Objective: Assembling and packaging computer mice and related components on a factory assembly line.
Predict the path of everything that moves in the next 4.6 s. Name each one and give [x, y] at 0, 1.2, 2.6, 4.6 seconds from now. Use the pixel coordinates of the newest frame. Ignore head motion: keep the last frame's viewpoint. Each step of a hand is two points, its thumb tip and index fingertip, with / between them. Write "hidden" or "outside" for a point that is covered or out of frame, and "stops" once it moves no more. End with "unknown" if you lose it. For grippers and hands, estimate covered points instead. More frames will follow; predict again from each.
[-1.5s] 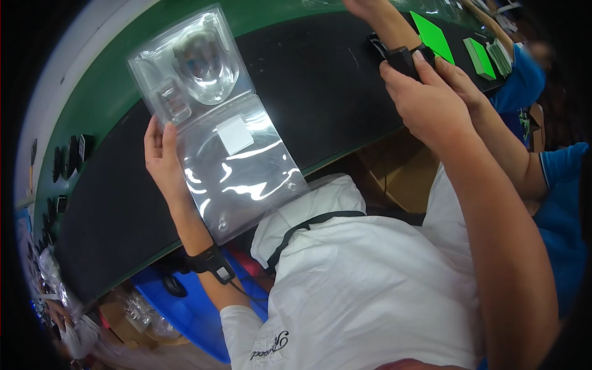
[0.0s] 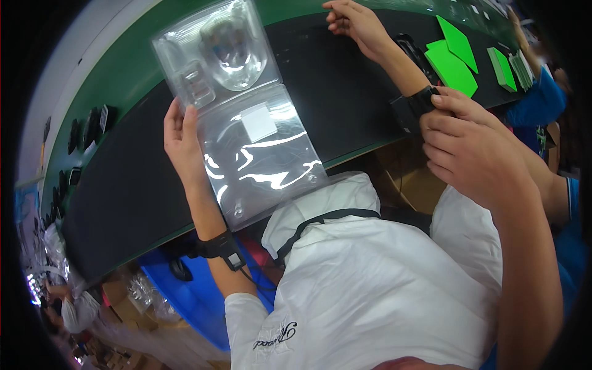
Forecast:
clear plastic clamshell tray: [239, 111] [249, 104] stops
left hand: [191, 102]/[184, 94] [140, 118]/[160, 97] [163, 112]/[175, 99] [163, 116]/[173, 105]
right hand: [343, 3]/[333, 7] [369, 20]/[358, 23] [388, 24]/[376, 24] [383, 27]/[371, 26]

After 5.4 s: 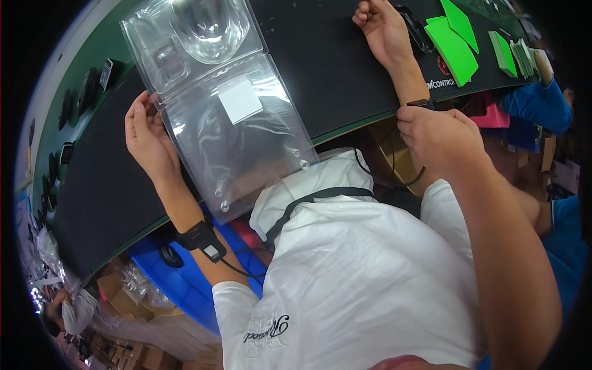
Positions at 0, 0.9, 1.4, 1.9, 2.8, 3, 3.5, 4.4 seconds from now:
black computer mouse: [90, 88] [82, 98] [90, 90] [121, 22] [165, 35] [153, 35] stops
small black charging dock: [108, 73] [108, 73] [108, 73] [108, 73] [131, 58] [121, 60] [138, 109] [158, 120]
tiny USB receiver: hidden hidden hidden hidden [225, 45] [238, 34] [136, 103] [148, 95]
left hand: [134, 107]/[145, 94] [98, 87]/[74, 101] [104, 84]/[83, 102] [198, 27]/[126, 20] [140, 60]/[117, 50] [133, 57]/[116, 56] [102, 127]/[123, 72] [131, 135]/[148, 73]
right hand: outside [403, 45]/[388, 27] [427, 158]/[414, 106] [306, 14]/outside [234, 46]/[230, 35] [246, 36]/[242, 23] [164, 90]/[133, 82] [181, 92]/[144, 87]

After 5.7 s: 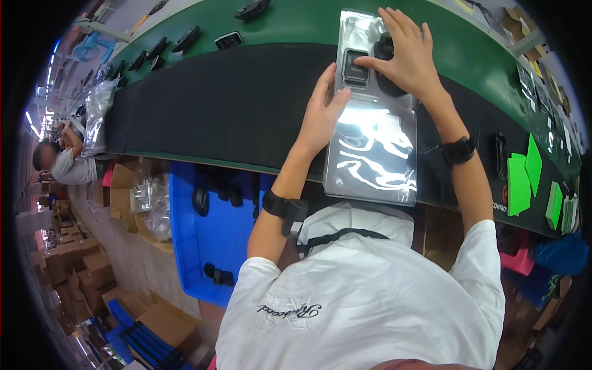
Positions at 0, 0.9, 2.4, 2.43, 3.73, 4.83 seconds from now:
clear plastic clamshell tray: [375, 109] [397, 107] [463, 75] [464, 75] [489, 64] [489, 64]
clear plastic clamshell tray: hidden [346, 115] [384, 104] [383, 103] [365, 103] [372, 112]
black computer mouse: [390, 65] [417, 71] [478, 59] [477, 57] [495, 47] [495, 47]
black computer mouse: [253, 8] [253, 8] [253, 8] [253, 8] [277, 1] outside
small black charging dock: [356, 68] [376, 66] [458, 49] [457, 47] [477, 37] [477, 37]
left hand: [348, 91]/[335, 68] [337, 88]/[334, 71] [370, 115]/[366, 103] [363, 108]/[361, 99] [302, 19]/[275, 1] [322, 15]/outside
right hand: [364, 61]/[383, 13] [373, 7]/[410, 23] [433, 88]/[451, 67] [434, 87]/[450, 65] [392, 108]/[393, 93] [413, 101]/[410, 78]

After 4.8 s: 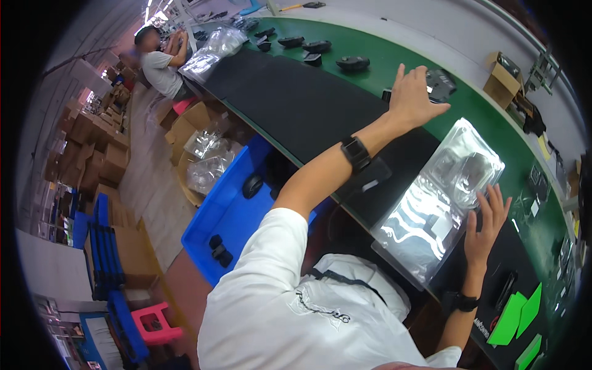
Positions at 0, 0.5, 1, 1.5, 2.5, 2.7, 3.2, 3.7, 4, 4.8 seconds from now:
black computer mouse: [437, 85] [484, 173] [474, 175] [476, 173] [476, 173] [476, 173] [476, 173] [476, 173] [476, 173] [468, 171]
small black charging dock: [388, 95] [388, 95] [388, 95] [404, 101] [438, 176] [438, 192] [424, 203] [436, 205] [463, 181] [445, 162]
tiny USB receiver: hidden hidden hidden [488, 190] [459, 194] [450, 191] [440, 184] hidden hidden hidden
left hand: [446, 109]/[423, 69] [466, 194]/[475, 149] [408, 117]/[409, 91] [406, 105]/[400, 90] [438, 183]/[442, 160] [441, 199]/[434, 177] [430, 207]/[431, 206] [441, 221]/[452, 210] [441, 199]/[456, 158] [434, 171]/[435, 151]
right hand: [472, 210]/[479, 192] [460, 192]/[482, 167] [455, 196]/[463, 192] [485, 195]/[492, 189] [451, 203]/[463, 192] [448, 200]/[458, 189] [443, 199]/[451, 184] [425, 238]/[448, 192] [451, 182]/[461, 166] [458, 157]/[487, 134]

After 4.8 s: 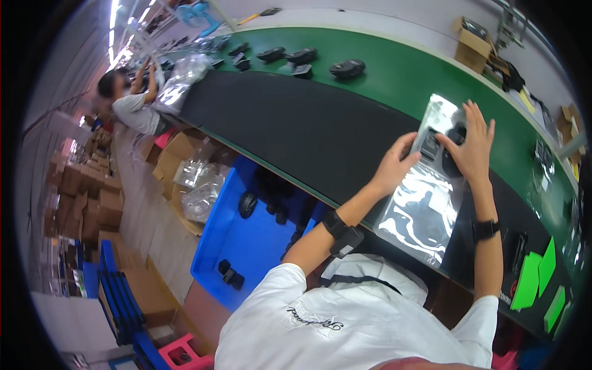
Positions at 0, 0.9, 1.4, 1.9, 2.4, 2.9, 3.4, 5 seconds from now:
clear plastic clamshell tray: [428, 180] [430, 182] [464, 189] [494, 212] [511, 211] [519, 155] [527, 156] [527, 156]
clear plastic clamshell tray: hidden hidden [422, 174] [435, 185] stops
black computer mouse: [455, 148] [457, 158] [495, 166] [516, 199] [534, 196] [528, 137] [534, 141] [534, 141]
black computer mouse: [347, 68] [347, 68] [347, 68] [347, 68] [347, 68] [347, 68] [374, 74] [465, 150]
small black charging dock: [430, 144] [431, 148] [469, 146] [502, 180] [520, 181] [514, 128] [524, 131] [524, 131]
small black charging dock: [302, 71] [302, 71] [302, 71] [302, 71] [302, 71] [302, 71] [302, 71] [331, 78]
left hand: [421, 155]/[419, 134] [422, 155]/[420, 132] [414, 147]/[416, 133] [405, 146]/[408, 137] [406, 148]/[409, 140] [410, 129]/[411, 123] [375, 83]/[350, 63] [334, 80]/[322, 67]
right hand: [443, 136]/[468, 106] [455, 107]/[468, 118] [491, 100]/[498, 123] [520, 151]/[520, 161] [474, 223]/[497, 205] [510, 167]/[518, 146] [502, 183]/[513, 162] [464, 182]/[472, 161]

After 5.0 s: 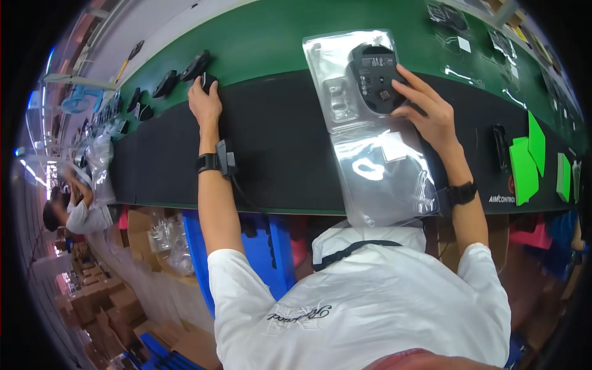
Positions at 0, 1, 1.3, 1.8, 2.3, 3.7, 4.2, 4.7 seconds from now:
clear plastic clamshell tray: [368, 128] [368, 128] [368, 128] [368, 128] [368, 128] [378, 120] [376, 119] [352, 129]
black computer mouse: [377, 79] [370, 78] [370, 78] [370, 78] [370, 78] [380, 80] [377, 83] [366, 90]
small black charging dock: [208, 83] [293, 128] [338, 152] [339, 158] [342, 155] [341, 103] [339, 103] [334, 94]
tiny USB receiver: [384, 94] [369, 110] [347, 116] [353, 116] [359, 110] hidden hidden hidden
left hand: [214, 82]/[197, 77] [262, 112]/[298, 93] [308, 119]/[345, 106] [334, 118]/[358, 109] [345, 118]/[362, 109] [353, 124]/[322, 91] [347, 116]/[323, 88] [321, 120]/[306, 97]
right hand: [399, 108]/[395, 83] [380, 115]/[374, 100] [370, 131]/[350, 118] [372, 133]/[359, 120] [376, 132]/[362, 114] [364, 63]/[365, 23] [370, 48]/[373, 28] [356, 52]/[349, 43]

